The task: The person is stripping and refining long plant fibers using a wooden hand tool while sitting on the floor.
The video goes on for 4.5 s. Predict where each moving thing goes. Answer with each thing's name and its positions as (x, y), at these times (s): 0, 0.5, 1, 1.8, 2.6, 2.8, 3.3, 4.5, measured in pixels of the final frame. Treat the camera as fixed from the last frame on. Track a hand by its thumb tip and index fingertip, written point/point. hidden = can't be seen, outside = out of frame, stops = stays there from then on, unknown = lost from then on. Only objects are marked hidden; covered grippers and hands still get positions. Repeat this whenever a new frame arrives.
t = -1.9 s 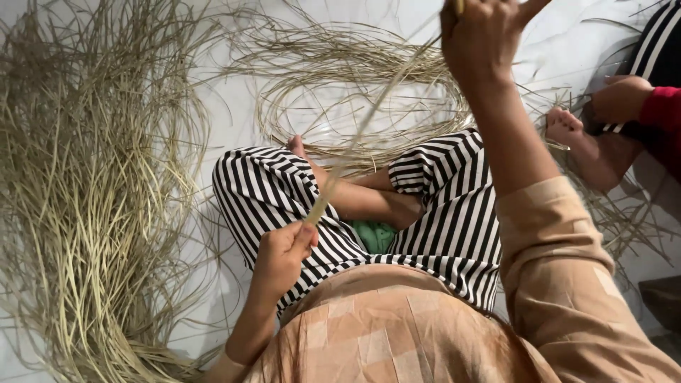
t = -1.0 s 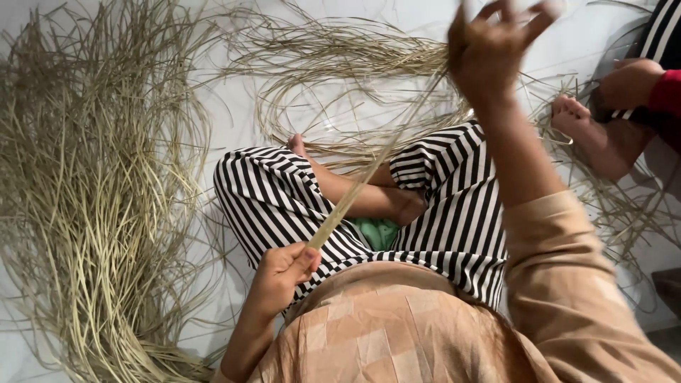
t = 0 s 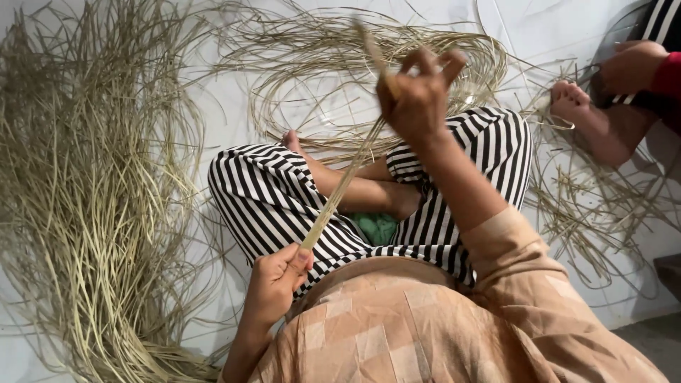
flat bamboo scraper: (385, 72) (286, 251) (416, 95) (431, 77) (289, 255) (321, 207) (432, 61) (405, 86)
small bunch of long fiber strips: (353, 167) (362, 149) (354, 192) (327, 186) (398, 186) (312, 240) (297, 225) (345, 198)
left hand: (305, 251)/(311, 274) (307, 253)/(308, 237) (300, 267)/(303, 291) (201, 299)/(213, 319) (303, 261)/(305, 251) (296, 269)/(305, 265) (264, 274)/(275, 283) (295, 257)/(302, 275)
right hand: (382, 66)/(371, 65) (290, 209)/(299, 213) (411, 83)/(408, 111) (429, 70)/(419, 42) (295, 215)/(310, 223) (314, 183)/(325, 185) (411, 76)/(411, 89) (388, 94)/(388, 131)

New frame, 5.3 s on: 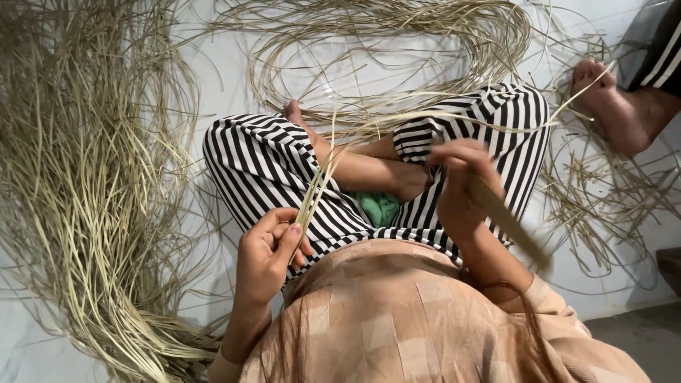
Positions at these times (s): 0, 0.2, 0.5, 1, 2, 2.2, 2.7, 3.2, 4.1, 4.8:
flat bamboo scraper: (500, 216) (413, 144) (393, 149) (389, 154) (421, 141) (399, 165) (312, 212) (303, 196) (424, 39) (320, 245)
small bunch of long fiber strips: (328, 170) (338, 176) (344, 191) (339, 194) (344, 171) (345, 171) (395, 158) (394, 154) (353, 180) (359, 141)
left hand: (296, 225)/(306, 222) (308, 230)/(318, 224) (317, 229)/(325, 222) (322, 216)/(324, 214) (312, 206)/(313, 206) (318, 206)/(317, 205) (314, 215)/(307, 218) (313, 212)/(315, 221) (302, 250)/(302, 251) (315, 240)/(314, 230)
right hand: (451, 161)/(433, 155) (362, 176)/(365, 162) (344, 179)/(359, 184) (342, 187)/(349, 176) (391, 149)/(372, 169) (353, 176)/(352, 175) (311, 192)/(327, 192) (302, 169)/(325, 173) (414, 24)/(425, 32) (303, 214)/(312, 213)

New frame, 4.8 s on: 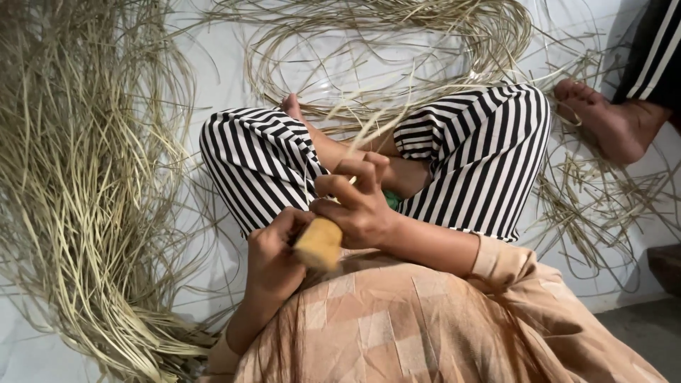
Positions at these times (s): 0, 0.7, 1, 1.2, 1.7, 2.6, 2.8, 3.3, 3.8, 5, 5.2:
flat bamboo scraper: (321, 240) (320, 223) (350, 143) (385, 85) (418, 38) (409, 75) (441, 47) (474, 26) (294, 191) (331, 140) (378, 57)
small bunch of long fiber strips: (364, 136) (385, 133) (336, 205) (344, 191) (335, 185) (356, 183) (356, 182) (345, 165) (383, 132) (316, 185) (339, 161)
left hand: (316, 235)/(315, 225) (314, 221)/(313, 226) (316, 221)/(317, 233) (312, 233)/(312, 241) (293, 241)/(295, 244) (307, 238)/(308, 242) (293, 245)/(293, 249) (229, 265)/(233, 269) (311, 233)/(304, 215) (299, 220)/(307, 242) (303, 227)/(310, 244)
right hand: (304, 208)/(314, 208) (301, 210)/(320, 206) (337, 129)/(343, 138) (370, 71)/(367, 58) (409, 45)/(416, 44) (399, 56)/(385, 44) (431, 36)/(421, 43) (458, 18)/(455, 32) (300, 197)/(306, 194) (329, 108)/(294, 132) (373, 52)/(365, 43)

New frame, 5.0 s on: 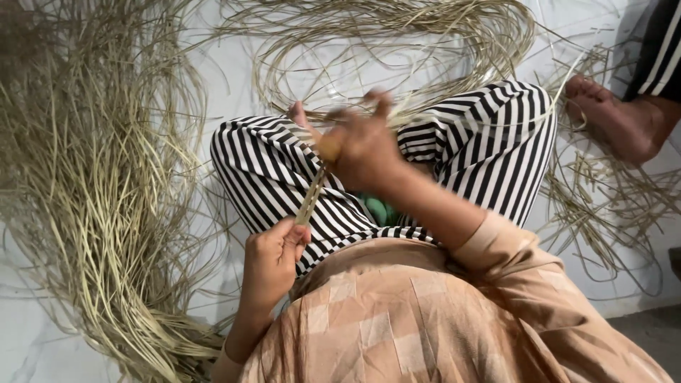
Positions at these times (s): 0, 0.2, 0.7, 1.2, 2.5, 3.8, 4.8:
flat bamboo scraper: (330, 145) (373, 62) (293, 206) (433, 16) (434, 35) (506, 7) (366, 103)
small bunch of long fiber strips: (316, 189) (338, 165) (375, 144) (309, 194) (353, 162) (355, 156) (339, 172)
left hand: (301, 224)/(309, 245) (305, 231)/(313, 248) (296, 241)/(299, 240) (289, 246)/(296, 261) (284, 255)/(288, 279) (231, 275)/(237, 291) (276, 269)/(279, 288)
right hand: (328, 114)/(293, 138) (368, 58)/(359, 49) (310, 169)/(295, 168) (429, 12)/outside (418, 18)/(416, 46) outside/(492, 28) (362, 93)/(355, 107)

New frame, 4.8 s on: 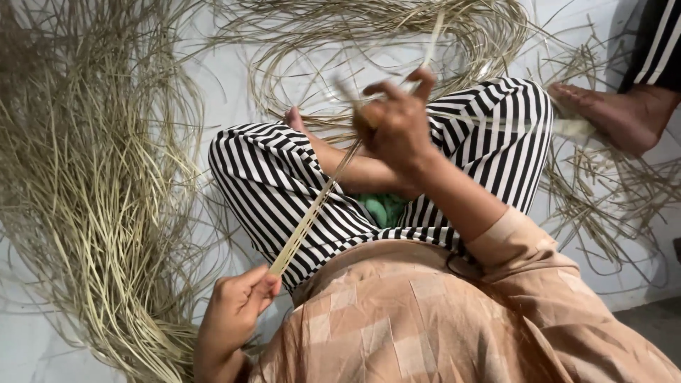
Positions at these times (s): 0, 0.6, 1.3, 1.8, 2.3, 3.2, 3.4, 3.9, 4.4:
flat bamboo scraper: (360, 110) (311, 209) (421, 53) (442, 40) (270, 284) (431, 32) (417, 66) (303, 219) (315, 191)
small bunch of long fiber strips: (335, 179) (379, 155) (336, 182) (321, 175) (306, 157) (319, 177) (281, 186) (368, 142) (297, 218)
left hand: (276, 277)/(280, 296) (292, 257)/(298, 256) (225, 305)/(234, 313) (173, 309)/(185, 308) (278, 285)/(281, 264) (176, 321)/(187, 323) (228, 290)/(237, 285) (277, 270)/(285, 253) (271, 268)/(273, 272)
right hand: (356, 100)/(349, 114) (308, 192)/(307, 199) (413, 49)/(417, 75) (434, 45)/(433, 66) (280, 247)/(274, 242) (421, 34)/(420, 59) (402, 68)/(407, 64) (313, 188)/(291, 197) (323, 171)/(288, 142)

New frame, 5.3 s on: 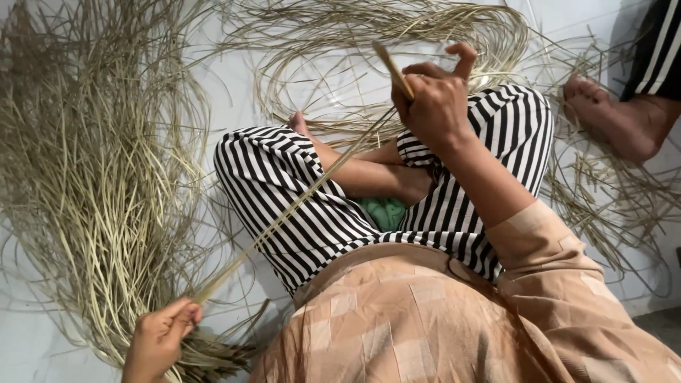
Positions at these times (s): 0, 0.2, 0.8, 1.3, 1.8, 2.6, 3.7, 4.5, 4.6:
flat bamboo scraper: (399, 80) (405, 73) (293, 169) (329, 135) (444, 34) (432, 173) (406, 202) (431, 119) (426, 126)
small bunch of long fiber strips: (317, 186) (317, 187) (404, 143) (336, 175) (372, 157) (365, 156) (354, 160) (358, 174) (360, 174)
left hand: (193, 309)/(204, 315) (188, 310)/(196, 317) (313, 188)/(321, 193) (311, 212)/(322, 230) (308, 249)/(314, 264) (315, 222)/(321, 242) (308, 214)/(320, 189) (319, 219)/(318, 214) (320, 213)/(319, 211)
right hand: (396, 71)/(398, 97) (400, 68)/(405, 97) (311, 159)/(324, 163) (336, 127)/(348, 136) (445, 19)/(430, 21) (401, 152)/(399, 139) (378, 184)/(377, 183) (427, 122)/(416, 107) (385, 126)/(370, 119)

